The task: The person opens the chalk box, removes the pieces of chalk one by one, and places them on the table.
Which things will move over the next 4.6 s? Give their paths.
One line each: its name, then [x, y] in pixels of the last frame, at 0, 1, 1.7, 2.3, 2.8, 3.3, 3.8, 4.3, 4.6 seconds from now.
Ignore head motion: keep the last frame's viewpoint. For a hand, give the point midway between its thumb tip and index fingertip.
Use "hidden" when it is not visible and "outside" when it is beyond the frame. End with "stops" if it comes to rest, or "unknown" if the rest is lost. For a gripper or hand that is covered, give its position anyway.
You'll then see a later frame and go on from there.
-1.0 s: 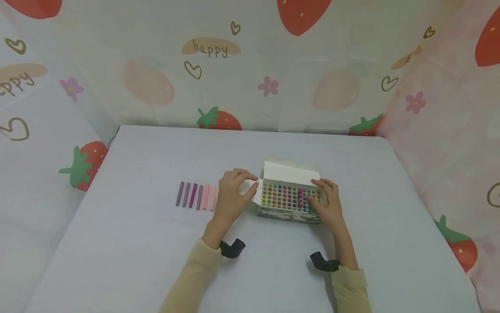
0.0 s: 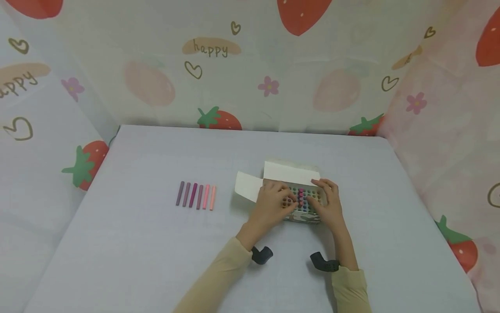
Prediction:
reddish-brown chalk stick: hidden [304, 199] [301, 189] [287, 182] [267, 179] [247, 177] [225, 175] [199, 179] [186, 181]
left hand: [290, 200] [296, 196] [294, 184] [281, 176] [263, 170] [243, 166] [219, 165] [194, 168] [182, 170]

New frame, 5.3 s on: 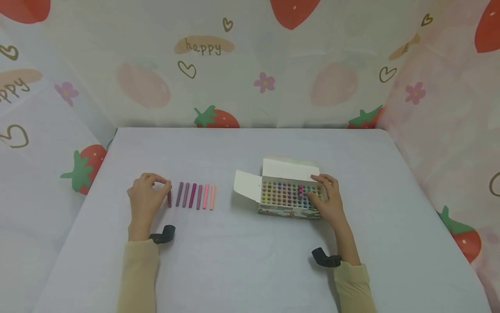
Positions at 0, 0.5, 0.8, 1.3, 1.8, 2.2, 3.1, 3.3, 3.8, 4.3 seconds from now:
left hand: [170, 181] [177, 180] [178, 181] [178, 174] [194, 169] [221, 170] [276, 190] [283, 194] [292, 195] [293, 195]

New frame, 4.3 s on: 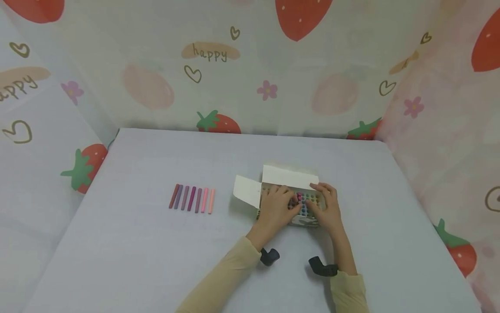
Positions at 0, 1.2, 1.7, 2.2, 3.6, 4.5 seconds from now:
purple chalk stick: [299, 202] [301, 194] [271, 184] [228, 179] [156, 198] [165, 198]
left hand: [292, 201] [293, 189] [266, 175] [222, 169] [155, 182] [173, 178]

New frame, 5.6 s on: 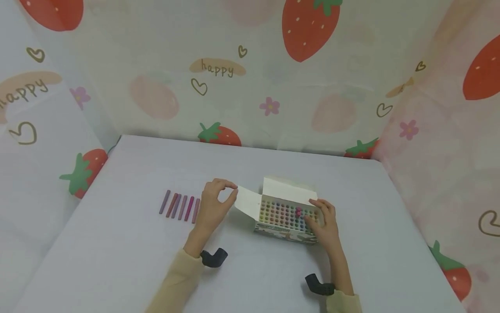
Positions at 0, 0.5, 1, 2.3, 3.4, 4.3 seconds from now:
dark magenta chalk stick: [298, 214] [298, 214] [298, 214] [296, 213] [296, 207] [265, 185]
left hand: [234, 186] [265, 196] [286, 207] [291, 208] [291, 203] [259, 178]

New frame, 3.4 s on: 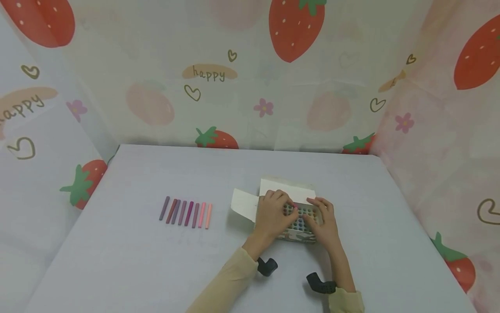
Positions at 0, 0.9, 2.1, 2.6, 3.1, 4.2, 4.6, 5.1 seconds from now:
dark magenta chalk stick: [294, 206] [260, 186] [196, 194] [172, 201] [156, 211] [158, 210] stops
left hand: [288, 203] [253, 179] [193, 181] [170, 189] [159, 195] [166, 191] [183, 184] [214, 187]

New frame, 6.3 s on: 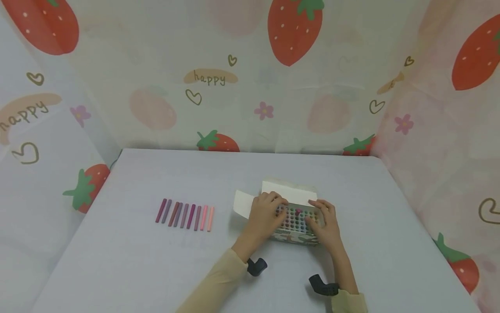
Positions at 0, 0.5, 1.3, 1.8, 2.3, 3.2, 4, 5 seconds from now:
magenta chalk stick: [298, 211] [298, 211] [299, 211] [300, 204] [293, 199] [264, 198] [227, 190] [173, 198]
left hand: [282, 203] [287, 206] [293, 208] [295, 203] [289, 197] [261, 191] [226, 182] [174, 188]

